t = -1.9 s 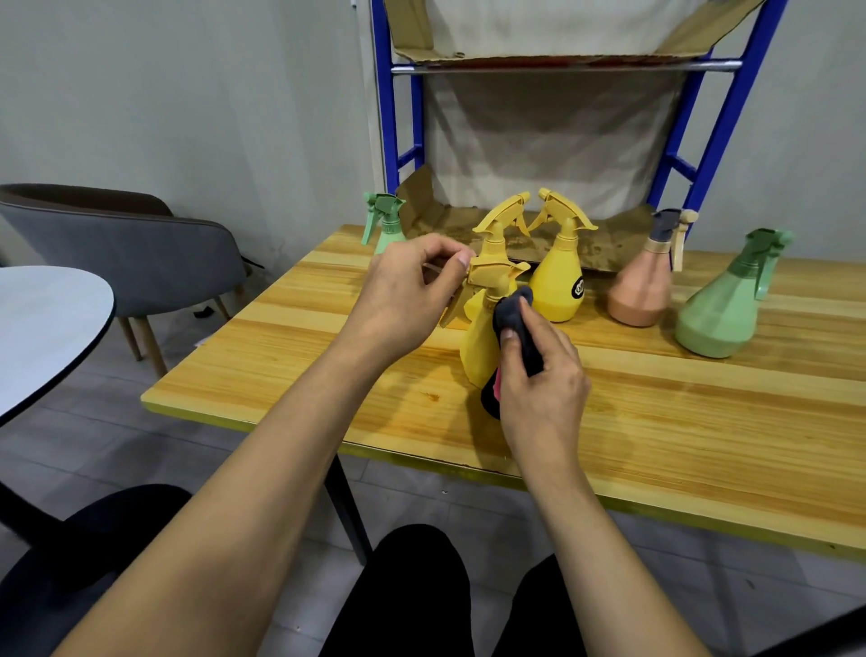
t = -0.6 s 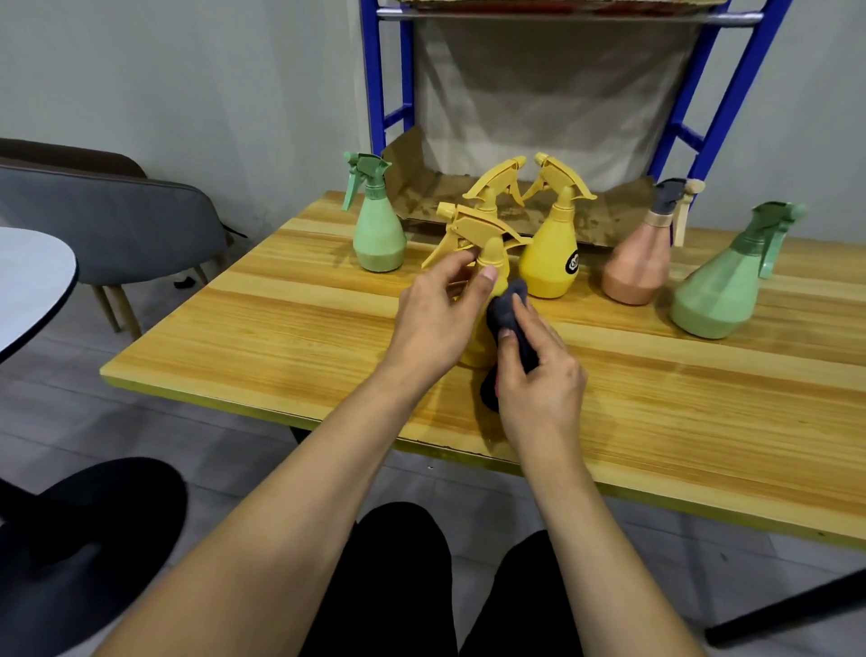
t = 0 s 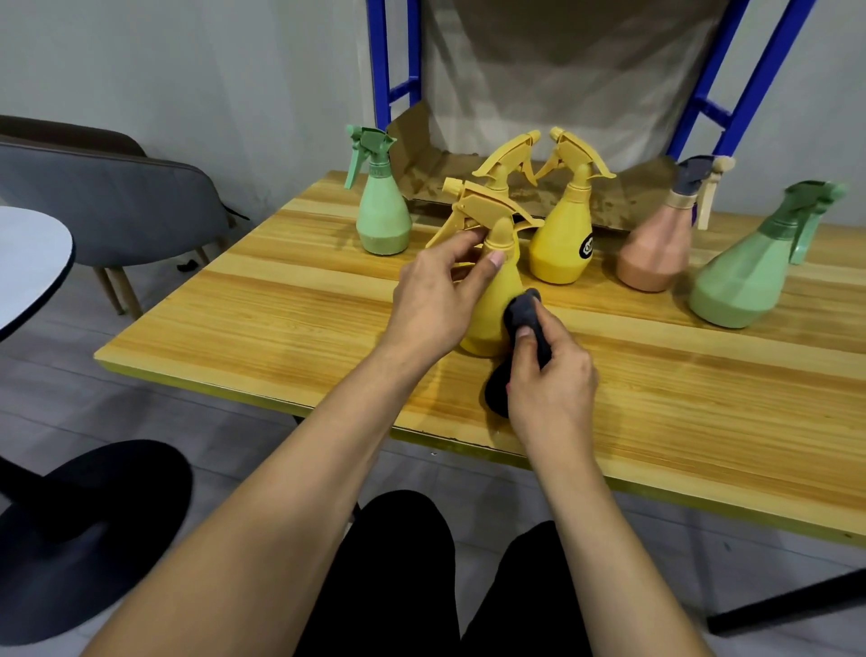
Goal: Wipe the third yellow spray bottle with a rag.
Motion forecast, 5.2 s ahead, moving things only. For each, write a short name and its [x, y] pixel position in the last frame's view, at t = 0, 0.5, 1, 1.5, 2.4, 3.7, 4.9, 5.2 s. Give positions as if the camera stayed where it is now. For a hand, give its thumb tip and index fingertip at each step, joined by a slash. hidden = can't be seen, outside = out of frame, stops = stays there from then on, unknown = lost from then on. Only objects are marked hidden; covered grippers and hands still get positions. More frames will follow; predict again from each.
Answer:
yellow spray bottle: [492, 294] [490, 296] [491, 296] [489, 299] [486, 297] [450, 292] [468, 306] [463, 312]
dark gray and pink rag: [518, 341] [521, 337] [524, 330] [519, 312] [518, 348] [491, 341] [498, 344] [485, 312]
left hand: [501, 250]/[480, 226] [493, 254]/[480, 230] [490, 259]/[475, 233] [487, 258]/[474, 232] [482, 260]/[477, 234] [473, 246]/[432, 231] [477, 268]/[470, 246] [476, 267]/[467, 257]
right hand: [526, 328]/[530, 295] [534, 307]/[523, 283] [535, 301]/[522, 282] [527, 288]/[517, 263] [531, 329]/[521, 304] [499, 349]/[498, 316] [510, 327]/[507, 298] [495, 314]/[501, 272]

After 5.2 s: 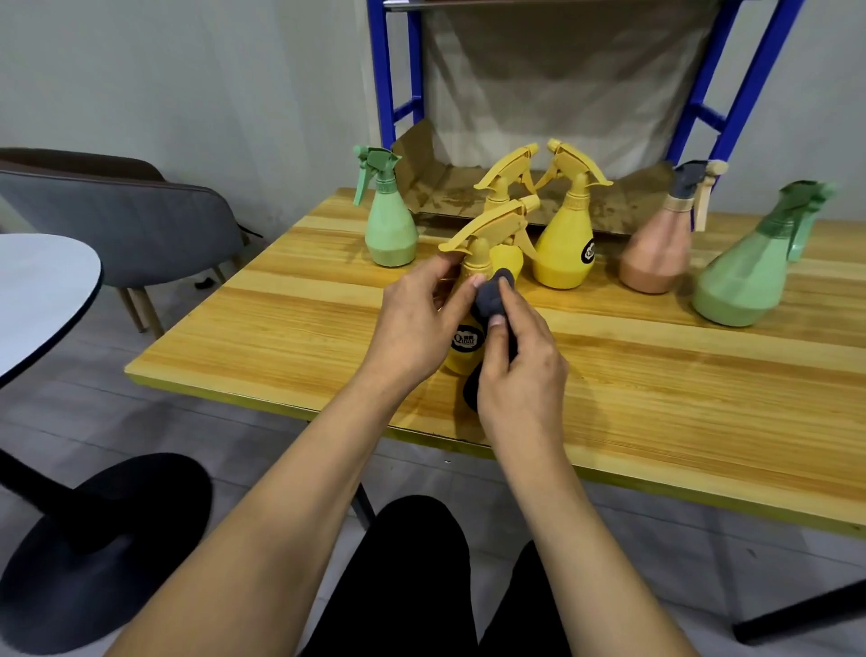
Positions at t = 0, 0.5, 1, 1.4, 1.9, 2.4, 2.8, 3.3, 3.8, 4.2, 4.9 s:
yellow spray bottle: [468, 318] [468, 316] [477, 317] [474, 315] [483, 318] [477, 316] [470, 283] [482, 291] [469, 305] [462, 321] [462, 324]
dark gray and pink rag: [490, 318] [491, 314] [509, 329] [512, 354] [515, 347] [506, 332] [489, 361] [490, 373] [486, 340] [487, 338] [485, 348]
left hand: [479, 275]/[471, 266] [478, 274]/[469, 260] [480, 280]/[479, 275] [470, 281]/[472, 269] [496, 282]/[478, 268] [477, 274]/[474, 258] [449, 238]/[447, 214] [471, 247]/[462, 223] [474, 253]/[459, 239] [460, 279]/[455, 251] [466, 309]/[452, 284]
right hand: [499, 319]/[504, 280] [503, 311]/[504, 275] [520, 296]/[502, 282] [521, 331]/[510, 315] [522, 321]/[514, 297] [515, 313]/[507, 280] [520, 314]/[492, 313] [509, 337]/[487, 330] [503, 312]/[504, 278] [502, 315]/[489, 282] [497, 318]/[492, 277]

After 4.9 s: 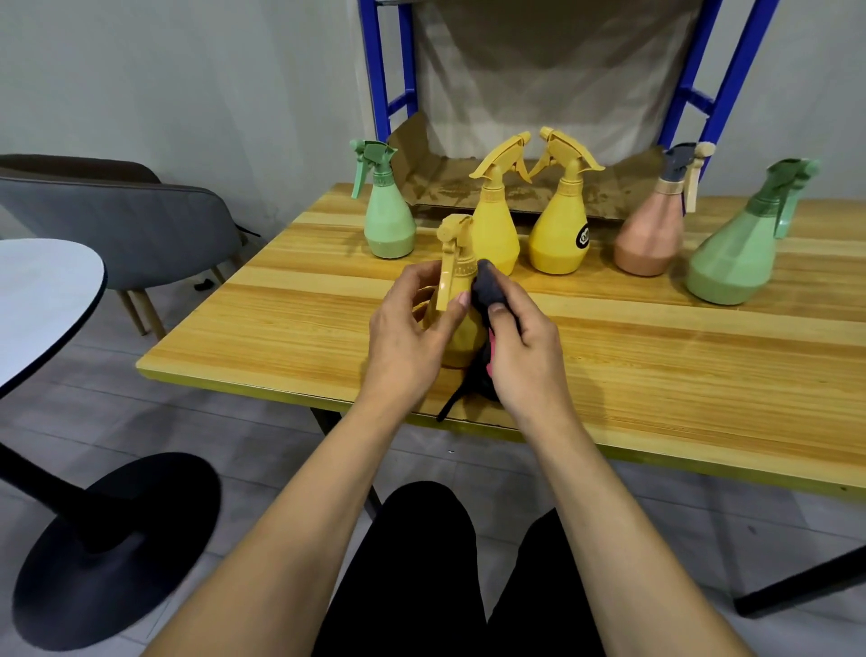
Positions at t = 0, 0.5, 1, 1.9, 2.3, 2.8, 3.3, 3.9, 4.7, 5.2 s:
yellow spray bottle: [461, 309] [462, 310] [463, 306] [470, 304] [472, 305] [472, 303] [466, 296] [421, 286] [446, 275] [534, 253]
dark gray and pink rag: [484, 332] [485, 315] [496, 338] [462, 227] [472, 229] [471, 224] [500, 281] [470, 329] [506, 331] [545, 338]
left hand: [465, 294]/[450, 270] [456, 296]/[446, 260] [443, 294]/[438, 264] [481, 318]/[446, 265] [479, 320]/[446, 266] [479, 319]/[445, 264] [467, 317]/[441, 262] [441, 301]/[402, 259] [462, 294]/[425, 246] [543, 277]/[511, 223]
right hand: [495, 302]/[489, 263] [501, 290]/[487, 257] [512, 321]/[501, 288] [464, 237]/[446, 188] [462, 235]/[458, 189] [461, 227]/[464, 176] [499, 271]/[513, 227] [472, 326]/[470, 289] [513, 346]/[511, 316] [553, 353]/[550, 322]

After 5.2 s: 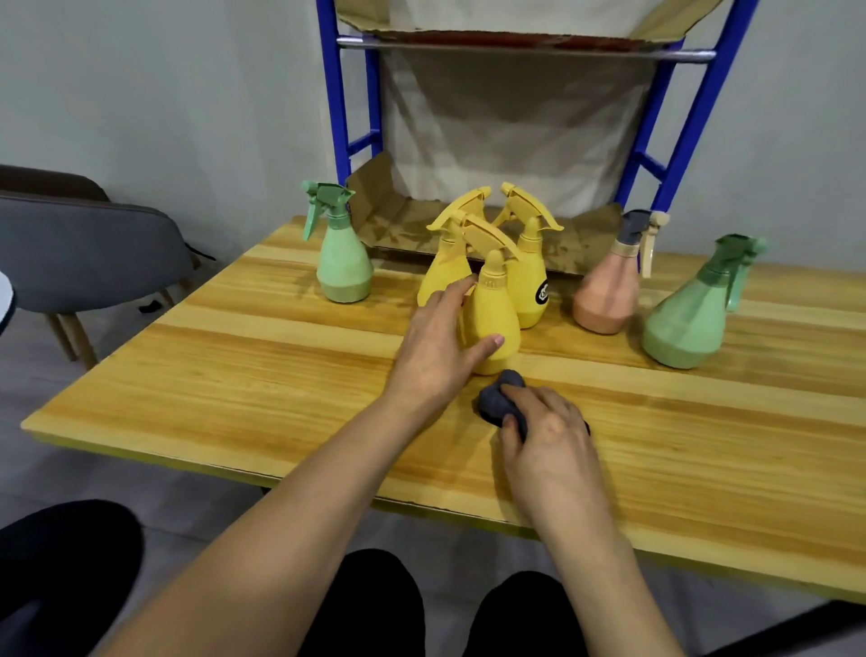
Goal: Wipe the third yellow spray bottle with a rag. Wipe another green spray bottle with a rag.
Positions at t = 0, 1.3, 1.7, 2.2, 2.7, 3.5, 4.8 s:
green spray bottle: [342, 256] [342, 256] [341, 256] [373, 303] [412, 354] [386, 359] [403, 355]
dark gray and pink rag: [502, 402] [391, 363] [393, 363] [416, 382] [473, 397] [394, 285] [440, 317]
left hand: [501, 337]/[470, 278] [317, 223]/[285, 201] [311, 231]/[310, 217] [338, 270]/[335, 249] [372, 312]/[369, 287] [366, 333]/[375, 276] [392, 335]/[391, 283]
right hand: [510, 420]/[508, 385] [403, 371]/[395, 341] [403, 370]/[394, 340] [428, 395]/[421, 363] [482, 409]/[479, 376] [404, 329]/[404, 282] [445, 342]/[455, 298]

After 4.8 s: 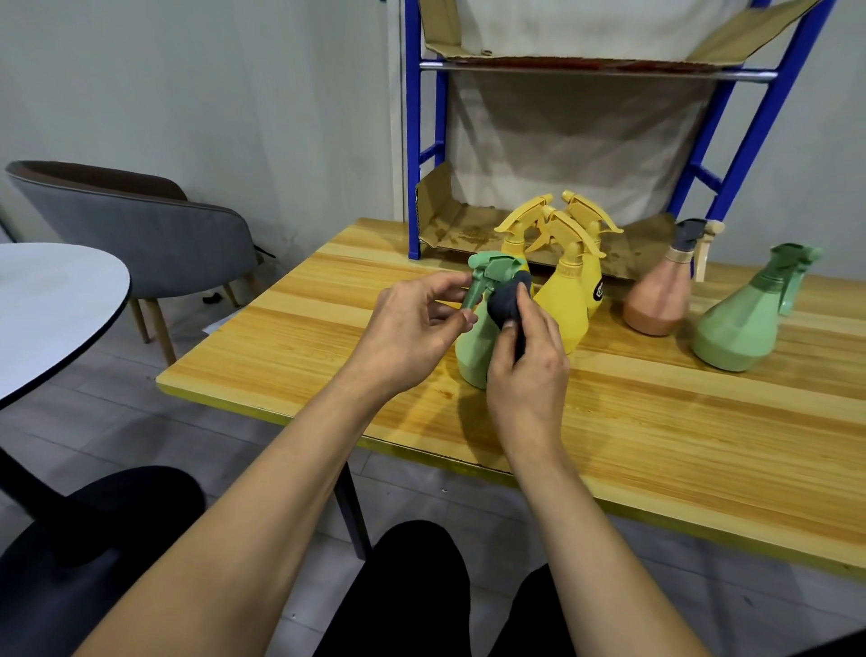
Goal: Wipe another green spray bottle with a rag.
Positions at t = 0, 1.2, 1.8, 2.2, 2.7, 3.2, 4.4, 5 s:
green spray bottle: [478, 336] [491, 350] [491, 348] [490, 346] [496, 350] [484, 347] stops
dark gray and pink rag: [509, 306] [508, 286] [511, 285] [516, 296] [537, 306] [529, 330] [511, 394] [505, 383]
left hand: [469, 318]/[469, 275] [454, 290]/[466, 265] [453, 288]/[464, 265] [451, 283]/[461, 260] [461, 276]/[477, 255] [480, 271]/[501, 246] [487, 282]/[503, 276] [485, 281]/[501, 274]
right hand: [513, 328]/[523, 291] [492, 244]/[494, 262] [509, 244]/[504, 244] [518, 265]/[523, 267] [568, 252]/[539, 255] [547, 283]/[523, 271] [514, 384]/[519, 347] [516, 366]/[519, 330]

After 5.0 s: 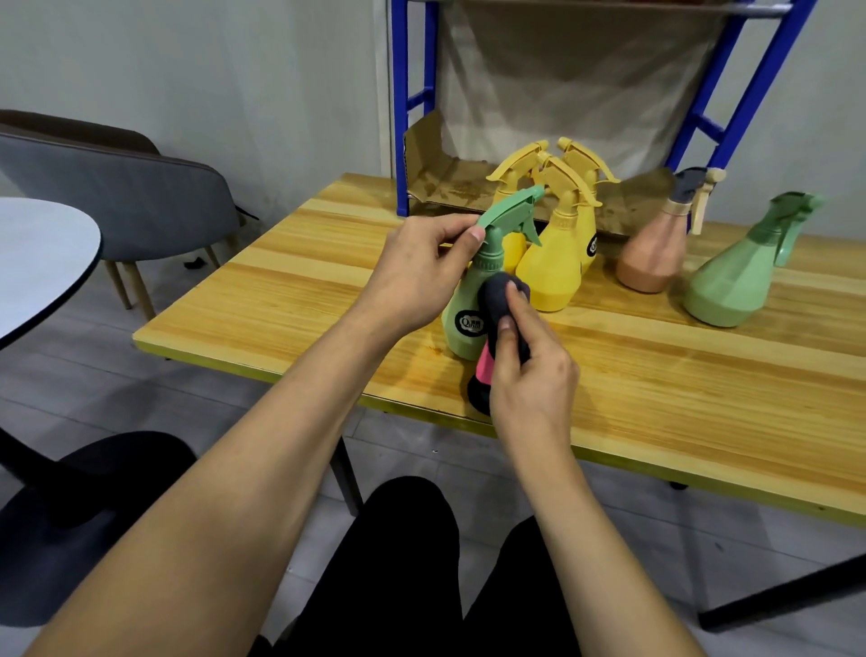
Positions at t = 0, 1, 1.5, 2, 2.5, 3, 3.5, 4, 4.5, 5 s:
dark gray and pink rag: [495, 336] [504, 311] [492, 355] [474, 338] [484, 346] [484, 366] [486, 365] [488, 369] [492, 369] [499, 368]
left hand: [475, 228]/[492, 222] [477, 227]/[494, 222] [477, 227]/[494, 228] [475, 228]/[489, 223] [477, 227]/[489, 221] [474, 225]/[484, 219] [480, 215]/[489, 167] [461, 254]/[500, 198] [457, 231]/[497, 192] [480, 233]/[475, 212]
right hand: [507, 319]/[511, 282] [520, 260]/[489, 252] [516, 334]/[518, 310] [479, 384]/[482, 316] [491, 376]/[500, 320] [501, 376]/[500, 358] [502, 376]/[501, 352] [512, 373]/[514, 343] [514, 372]/[516, 341] [522, 355]/[525, 315]

